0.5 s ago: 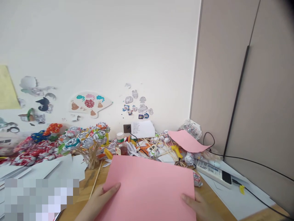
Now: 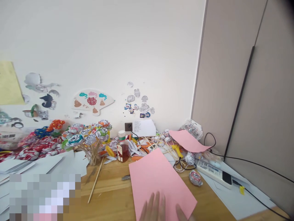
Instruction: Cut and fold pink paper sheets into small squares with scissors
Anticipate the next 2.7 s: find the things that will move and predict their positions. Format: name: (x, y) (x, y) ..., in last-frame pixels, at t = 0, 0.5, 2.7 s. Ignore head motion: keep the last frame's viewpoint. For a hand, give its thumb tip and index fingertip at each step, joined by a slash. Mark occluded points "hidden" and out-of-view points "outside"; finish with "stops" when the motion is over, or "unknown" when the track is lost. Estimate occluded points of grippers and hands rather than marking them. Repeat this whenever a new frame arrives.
pink paper sheet: (161, 184) (161, 194) (166, 207)
left hand: (158, 214)/(157, 190) outside/(159, 207) outside

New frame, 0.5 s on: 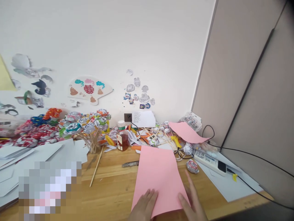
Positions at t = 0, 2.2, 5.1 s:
pink paper sheet: (159, 180) (163, 191) (202, 174)
left hand: (142, 213)/(157, 191) outside/(166, 212) unknown
right hand: (179, 192)/(179, 176) (172, 184)/(177, 197) (229, 177)/(224, 177)

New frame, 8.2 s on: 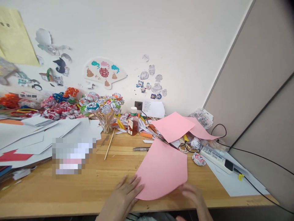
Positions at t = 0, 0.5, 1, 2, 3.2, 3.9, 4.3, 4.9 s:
pink paper sheet: (162, 171) (164, 174) (162, 173) (163, 175) stops
left hand: (136, 196)/(145, 186) (148, 204)/(155, 190) (157, 210)/(155, 190) (154, 208)/(154, 191) (154, 214)/(153, 196) (152, 213)/(152, 195) (152, 213)/(152, 195) (152, 216)/(152, 196)
right hand: (180, 211)/(181, 191) (170, 172)/(175, 177) (165, 162)/(168, 167) stops

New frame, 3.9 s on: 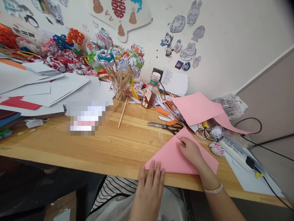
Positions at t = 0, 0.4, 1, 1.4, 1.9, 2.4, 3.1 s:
left hand: (165, 186)/(165, 170) (165, 185)/(165, 169) (164, 186)/(164, 170) (163, 186)/(164, 169) (166, 185)/(164, 169) (165, 185)/(163, 167) (168, 201)/(167, 168)
right hand: (179, 143)/(181, 147) (180, 143)/(180, 147) (180, 143)/(181, 147) (179, 143)/(178, 141) (178, 143)/(178, 138) stops

